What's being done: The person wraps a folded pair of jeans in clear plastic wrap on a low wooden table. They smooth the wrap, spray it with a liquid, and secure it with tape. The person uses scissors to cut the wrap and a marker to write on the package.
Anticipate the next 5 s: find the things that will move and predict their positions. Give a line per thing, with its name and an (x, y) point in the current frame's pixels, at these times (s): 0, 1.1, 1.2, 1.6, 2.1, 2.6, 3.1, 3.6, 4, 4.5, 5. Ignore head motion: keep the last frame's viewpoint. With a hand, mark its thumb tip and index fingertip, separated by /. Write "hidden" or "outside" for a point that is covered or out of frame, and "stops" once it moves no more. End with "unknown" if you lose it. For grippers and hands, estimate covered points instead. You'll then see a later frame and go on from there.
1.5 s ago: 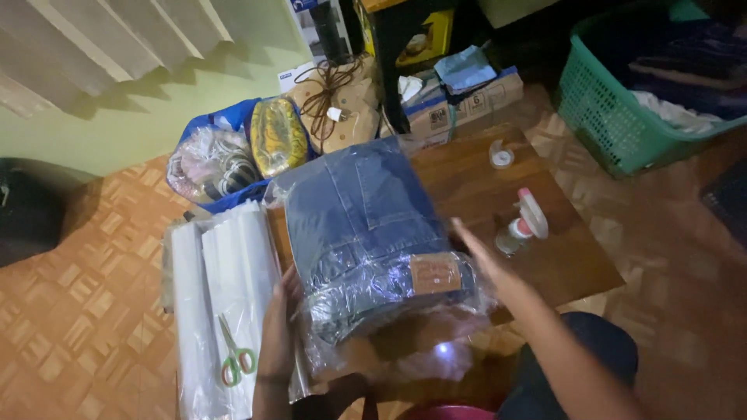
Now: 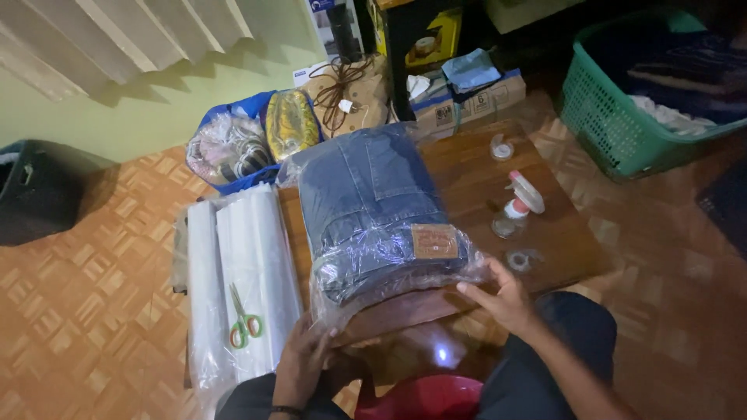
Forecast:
left hand: (331, 333)/(328, 319) (341, 328)/(343, 330) (342, 327)/(335, 337) (337, 331)/(352, 315) (346, 325)/(347, 319) (346, 318)/(329, 333) (329, 325)/(334, 323) (314, 321)/(300, 302) (302, 334)/(301, 333) (283, 337)/(286, 335) (304, 310)/(297, 310)
right hand: (463, 287)/(468, 269) (469, 291)/(477, 300) (460, 291)/(460, 297) (460, 293)/(471, 311) (450, 295)/(444, 298) (452, 292)/(469, 309) (472, 280)/(473, 291) (481, 274)/(493, 251) (491, 276)/(488, 279) (519, 269)/(511, 266) (459, 333)/(458, 338)

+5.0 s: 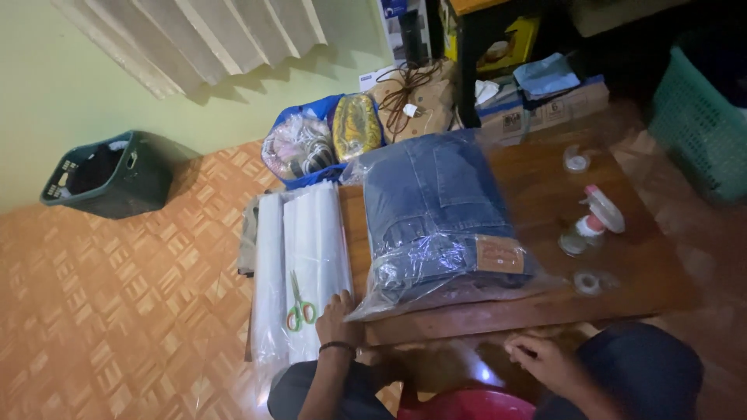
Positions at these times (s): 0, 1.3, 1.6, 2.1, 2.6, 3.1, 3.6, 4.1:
thin pink stick: hidden (342, 300) (327, 325) (506, 320) (502, 299) (520, 291) (545, 279) (550, 276)
left hand: (355, 305)/(349, 304) (345, 319)/(347, 324) (333, 360)/(343, 354) (476, 354)/(467, 352) (513, 313)/(513, 309) (531, 304)/(531, 303) (553, 290)/(541, 292) (558, 297)/(543, 295)
right hand: (512, 351)/(510, 356) (498, 352)/(496, 357) (439, 386)/(432, 356) (490, 344)/(482, 337) (519, 322)/(512, 309) (547, 292)/(537, 291) (547, 300)/(542, 292) (555, 303)/(548, 295)

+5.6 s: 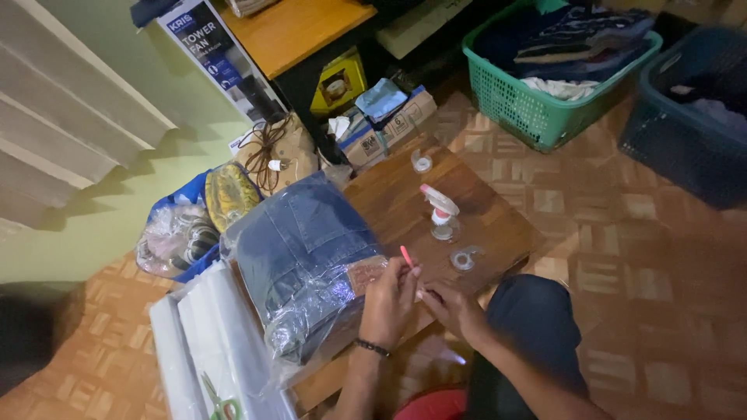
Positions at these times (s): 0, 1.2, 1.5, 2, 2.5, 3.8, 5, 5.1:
thin pink stick: (411, 264) (394, 272) (396, 273) (393, 271) (387, 265) (375, 265) (376, 268) (379, 270)
left hand: (421, 272)/(417, 269) (400, 276)/(401, 263) (402, 277)/(402, 269) (396, 275)/(402, 280) (392, 278)/(396, 285) (383, 269)/(382, 279) (382, 269)/(383, 274) (381, 271)/(384, 273)
right hand: (417, 294)/(423, 297) (407, 294)/(403, 278) (402, 292)/(400, 289) (401, 290)/(400, 280) (384, 267)/(378, 263) (391, 263)/(374, 247) (396, 274)/(381, 254) (399, 266)/(389, 245)

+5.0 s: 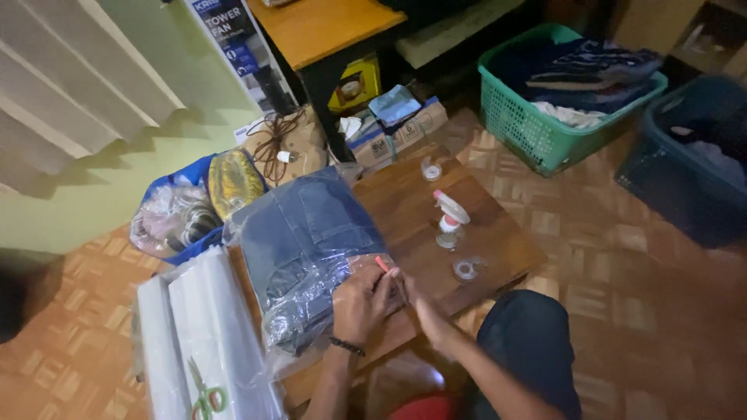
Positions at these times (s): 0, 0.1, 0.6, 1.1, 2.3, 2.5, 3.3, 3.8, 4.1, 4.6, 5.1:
clear tape dispenser: (466, 270) (466, 270) (466, 270) hidden (433, 299) (432, 299) (431, 286) (394, 260) (395, 258) (400, 262) (400, 262)
left hand: (394, 271)/(393, 277) (392, 273)/(394, 275) (389, 277)/(392, 274) (398, 270)/(395, 276) (399, 272)/(396, 275) (399, 273)/(395, 275) (399, 272)/(394, 275) (401, 276)/(393, 278) (398, 275)/(376, 232) (398, 276)/(395, 243) (396, 277)/(394, 245)
right hand: (408, 277)/(390, 256) (411, 270)/(400, 248) (382, 265)/(381, 259) (443, 263)/(452, 248) (431, 311)/(442, 301) (430, 310)/(442, 302) (447, 289)/(446, 282) (408, 257)/(406, 257) (409, 255)/(410, 258) (417, 260)/(423, 261) (424, 270)/(429, 271)

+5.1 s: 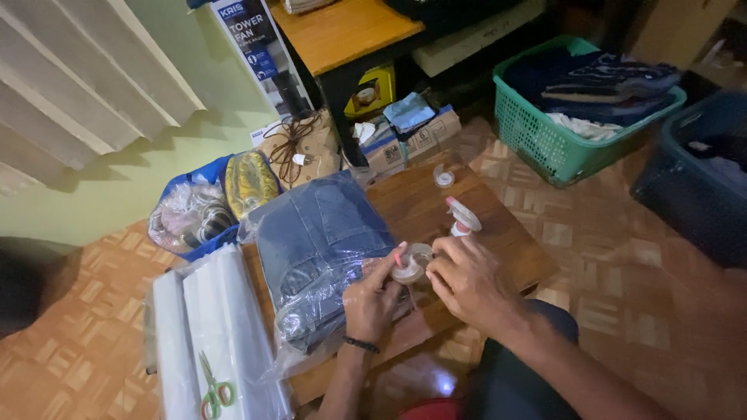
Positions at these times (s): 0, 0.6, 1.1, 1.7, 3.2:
right hand: (431, 273)/(436, 274) (448, 267)/(445, 264) (443, 264)/(453, 264) (445, 257)/(459, 257) (440, 250)/(452, 259)

